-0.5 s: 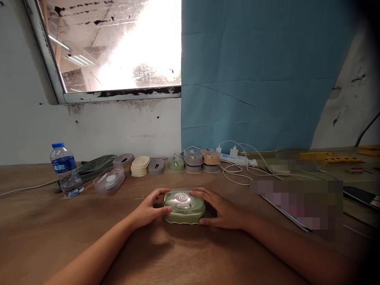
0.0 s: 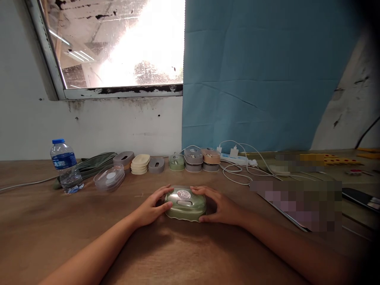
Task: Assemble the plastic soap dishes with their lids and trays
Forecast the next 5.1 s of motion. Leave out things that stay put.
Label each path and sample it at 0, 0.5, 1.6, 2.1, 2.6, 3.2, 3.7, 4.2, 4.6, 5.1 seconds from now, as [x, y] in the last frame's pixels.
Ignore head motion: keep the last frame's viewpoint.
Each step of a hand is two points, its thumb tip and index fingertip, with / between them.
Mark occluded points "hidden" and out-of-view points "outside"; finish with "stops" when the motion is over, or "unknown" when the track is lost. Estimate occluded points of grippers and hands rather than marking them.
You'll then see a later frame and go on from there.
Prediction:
green soap dish: [186, 207] [187, 210] [189, 223] [175, 187] [170, 158] [175, 157] stops
clear plastic lid: [185, 197] [186, 200] [188, 212] [175, 180] [170, 154] [175, 152] stops
gray slotted soap dish: [156, 164] [156, 164] [156, 164] [156, 164] [156, 164] [152, 167] [186, 196] [198, 178] [195, 182] [183, 204]
cream plastic tray: [141, 159] [141, 159] [141, 159] [141, 159] [141, 159] [141, 159] [145, 159] [148, 155] [187, 210] [182, 221]
left hand: [171, 204]/[175, 189] [171, 204]/[177, 191] [172, 232]/[176, 203] [146, 180]/[143, 178] [143, 183]/[139, 180] [139, 183]/[136, 180] [143, 167]/[144, 162] [147, 165]/[147, 162] [168, 215]/[175, 218] [159, 217]/[161, 188]
right hand: [200, 222]/[191, 193] [202, 230]/[195, 199] [212, 248]/[198, 210] [185, 202]/[177, 185] [168, 162]/[171, 152] [149, 174]/[152, 167] [205, 216]/[194, 201] [216, 194]/[205, 183] [215, 200]/[201, 187] [207, 222]/[190, 205]

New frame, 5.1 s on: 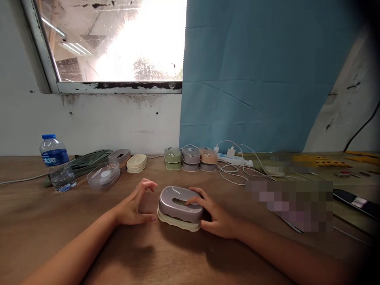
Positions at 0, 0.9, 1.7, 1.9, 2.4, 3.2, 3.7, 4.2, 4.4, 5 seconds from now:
gray slotted soap dish: [180, 204] [178, 212] [177, 208] [177, 208] [177, 208] [177, 208] [179, 209] [180, 211] [181, 213] [174, 207]
cream plastic tray: [178, 222] [176, 210] [177, 205] [177, 205] [177, 205] [177, 205] [179, 206] [180, 209] [180, 211] [174, 205]
clear plastic lid: [104, 175] [104, 175] [109, 175] [108, 165] [172, 193] [176, 191] [178, 198] [181, 200] [181, 202] [175, 196]
left hand: [155, 217]/[158, 188] [149, 197]/[157, 188] [105, 179]/[106, 178] [111, 167]/[107, 165] [155, 184]/[158, 183] [160, 201]/[160, 179] [163, 209]/[165, 194] [163, 212]/[167, 198] [163, 213]/[168, 198] [154, 191]/[155, 183]
right hand: [204, 222]/[187, 206] [197, 235]/[182, 211] [194, 225]/[181, 213] [195, 224]/[182, 213] [194, 222]/[190, 187] [194, 217]/[188, 187] [195, 220]/[187, 190] [198, 228]/[190, 198] [198, 231]/[192, 202] [196, 218]/[183, 206]

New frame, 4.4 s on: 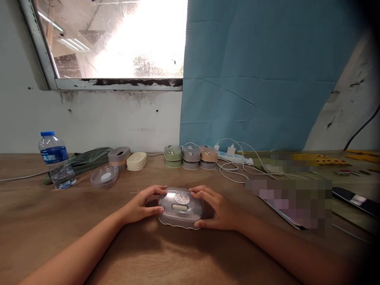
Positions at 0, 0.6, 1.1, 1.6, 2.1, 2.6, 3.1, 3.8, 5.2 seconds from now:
gray slotted soap dish: [180, 211] [174, 204] [153, 167] [154, 164] [155, 162] [157, 161] [157, 161] [157, 161] [151, 162]
cream plastic tray: [180, 208] [174, 203] hidden hidden hidden hidden hidden hidden hidden
clear plastic lid: [181, 199] [174, 194] [152, 161] [153, 159] [154, 157] [156, 157] [156, 157] [156, 157] [151, 156]
left hand: [162, 210]/[168, 195] [153, 189]/[154, 181] [131, 178]/[130, 175] [133, 179]/[132, 177] [134, 180]/[133, 177] [138, 181]/[137, 179] [139, 182]/[138, 180] [141, 183]/[142, 182] [141, 184]/[143, 183]
right hand: [197, 228]/[192, 200] [196, 215]/[183, 203] [154, 170]/[152, 166] unknown

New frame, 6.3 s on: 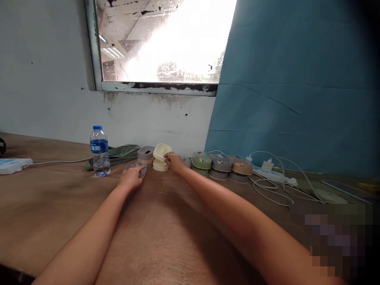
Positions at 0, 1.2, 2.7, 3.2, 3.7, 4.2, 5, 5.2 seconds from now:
cream plastic tray: [162, 151] [201, 224] [201, 224] [201, 224] [207, 212] stops
gray slotted soap dish: [145, 152] [170, 145] [211, 210] [209, 209] [208, 212] stops
clear plastic lid: [137, 167] [137, 167] [141, 170] [140, 156] [182, 173] [190, 182] [206, 198] [206, 197]
left hand: [141, 177]/[146, 167] [167, 155]/[165, 148] [139, 175]/[141, 174] [145, 162]/[145, 161] [172, 170]/[170, 171] unknown
right hand: [163, 161]/[163, 158] [239, 203]/[224, 191] [230, 238]/[212, 216] [231, 237]/[212, 219] [227, 242]/[214, 205] [223, 240]/[214, 198] [228, 233]/[221, 198] [226, 225]/[220, 194]

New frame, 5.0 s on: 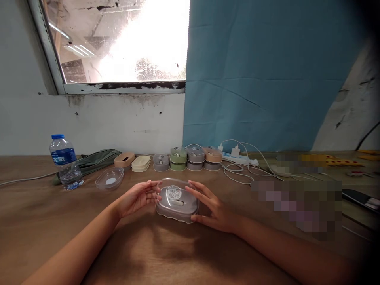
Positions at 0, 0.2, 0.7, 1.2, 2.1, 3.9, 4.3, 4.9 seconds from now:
gray slotted soap dish: [177, 207] [177, 207] [177, 210] [179, 212] [149, 162] [161, 157] stops
clear plastic lid: [175, 192] [176, 190] [176, 198] [177, 200] [147, 156] [161, 151] stops
cream plastic tray: [141, 162] [141, 162] [141, 162] [141, 162] hidden [145, 161] [148, 152] [180, 204]
left hand: [152, 182]/[162, 182] [148, 186]/[152, 178] [159, 220]/[163, 183] [162, 227]/[172, 194] [153, 172]/[140, 157] [144, 167]/[146, 165] [145, 161]/[145, 157] [159, 200]/[169, 197]
right hand: [194, 219]/[186, 189] [192, 212]/[187, 185] [194, 225]/[183, 192] [198, 225]/[185, 195] [195, 214]/[187, 197] [195, 214]/[188, 201] [197, 211]/[191, 188] [201, 217]/[188, 211]

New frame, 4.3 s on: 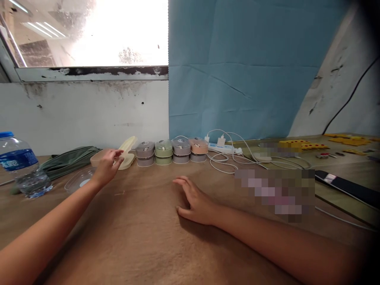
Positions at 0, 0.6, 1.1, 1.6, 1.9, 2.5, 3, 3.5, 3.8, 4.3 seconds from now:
cream plastic tray: [127, 147] [160, 201] [161, 201] [160, 205] [160, 205] [158, 202] stops
pink slotted soap dish: [97, 158] [97, 158] [108, 153] [137, 152] [162, 203] [159, 204] stops
clear plastic lid: [79, 182] [79, 182] [79, 182] [79, 182] [79, 182] [79, 182] [83, 179] [89, 176] [86, 162] [153, 193]
left hand: [124, 158]/[125, 153] [137, 201]/[149, 196] [107, 159]/[106, 161] [122, 171]/[125, 164] [143, 214]/[153, 212] [141, 221]/[150, 215] [92, 182]/[98, 176] [85, 176]/[90, 168] [85, 161]/[78, 153] [135, 179]/[137, 177]
right hand: [180, 207]/[173, 183] [184, 214]/[170, 209] [183, 213]/[171, 209] [184, 206]/[180, 191] [184, 214]/[167, 195] [178, 217]/[166, 197] [180, 217]/[167, 199] [181, 216]/[168, 199] [180, 216]/[167, 191] [180, 212]/[169, 185]

